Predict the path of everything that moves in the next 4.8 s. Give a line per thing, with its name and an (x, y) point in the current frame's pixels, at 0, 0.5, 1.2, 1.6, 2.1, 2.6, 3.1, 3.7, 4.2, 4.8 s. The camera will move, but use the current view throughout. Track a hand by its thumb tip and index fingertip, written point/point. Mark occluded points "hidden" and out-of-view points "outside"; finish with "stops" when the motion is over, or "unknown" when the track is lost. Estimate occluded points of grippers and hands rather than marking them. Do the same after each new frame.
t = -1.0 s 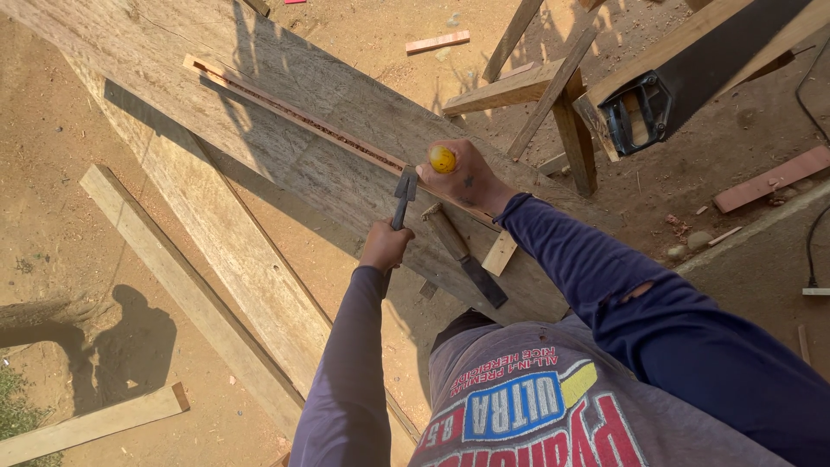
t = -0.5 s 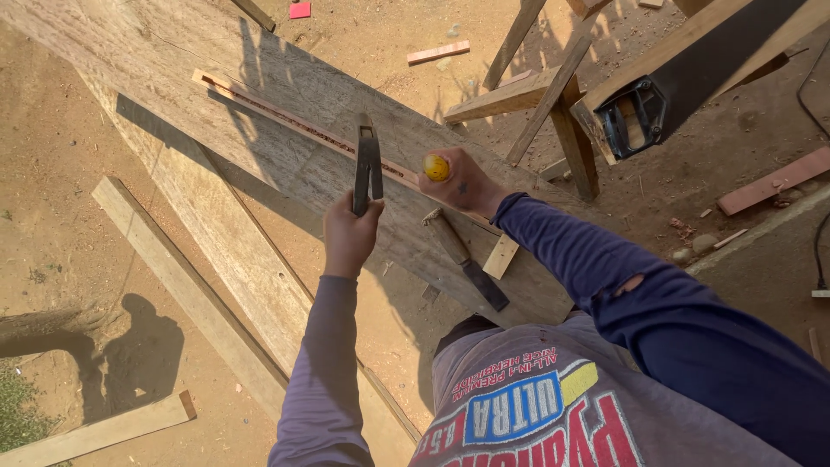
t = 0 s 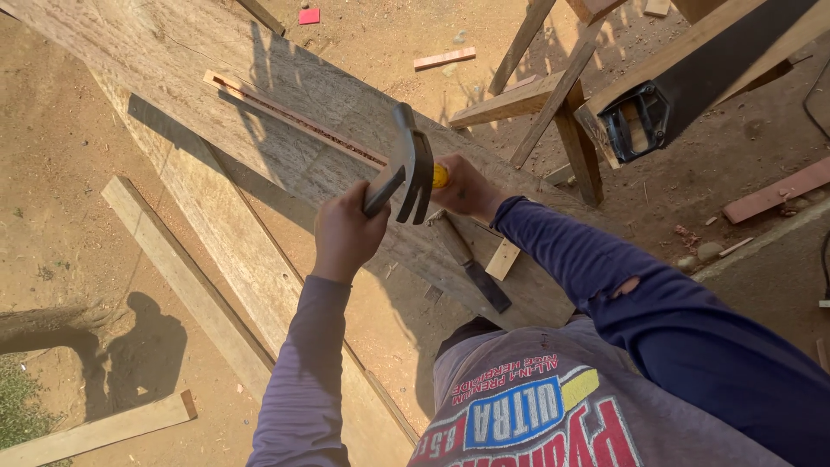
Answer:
steel claw hammer: (386, 185) (398, 190) (402, 221) stops
yellow-handled chisel: (440, 178) (447, 169) (494, 200) (478, 178) (448, 174) (446, 173) (445, 172) (442, 171) (412, 156) (448, 167)
left hand: (387, 202)/(376, 205) (396, 206)/(382, 210) (414, 242)/(409, 246) stops
right hand: (420, 189)/(429, 186) (424, 180)/(433, 179) (470, 209)/(492, 210) (451, 181)/(467, 190) (424, 179)/(446, 186) (423, 178)/(447, 183) (422, 177)/(444, 183) (419, 177)/(442, 182) (393, 168)/(411, 171) (426, 173)/(447, 179)

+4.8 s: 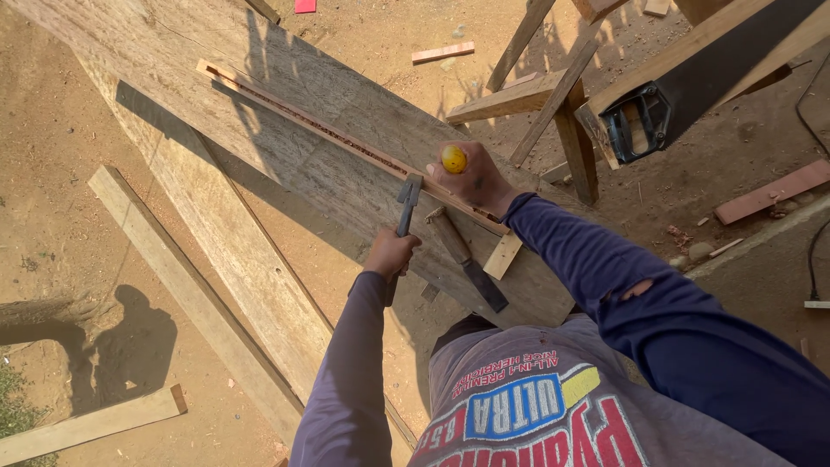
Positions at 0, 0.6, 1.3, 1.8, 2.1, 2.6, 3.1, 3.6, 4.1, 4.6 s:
steel claw hammer: (405, 218) (378, 184) (398, 192) (394, 193) (386, 188) (392, 215) (420, 227) stops
yellow-handled chisel: (454, 163) (438, 169) (444, 168) (441, 171) (436, 169) (469, 199) (511, 211) (547, 222) (488, 190) (478, 184)
left hand: (419, 240)/(411, 243) (386, 198)/(374, 202) (391, 211)/(381, 210) (387, 212)/(378, 214) (387, 211)/(374, 212) (408, 232)/(399, 237) (430, 250)/(423, 254) stops
right hand: (431, 169)/(452, 175) (420, 177)/(439, 181) (437, 177)/(428, 178) (433, 178)/(425, 181) (414, 182)/(419, 181) (446, 207)/(464, 205) (485, 219)/(501, 221) (533, 220)/(540, 227) (464, 188)/(478, 195) (453, 189)/(468, 194)

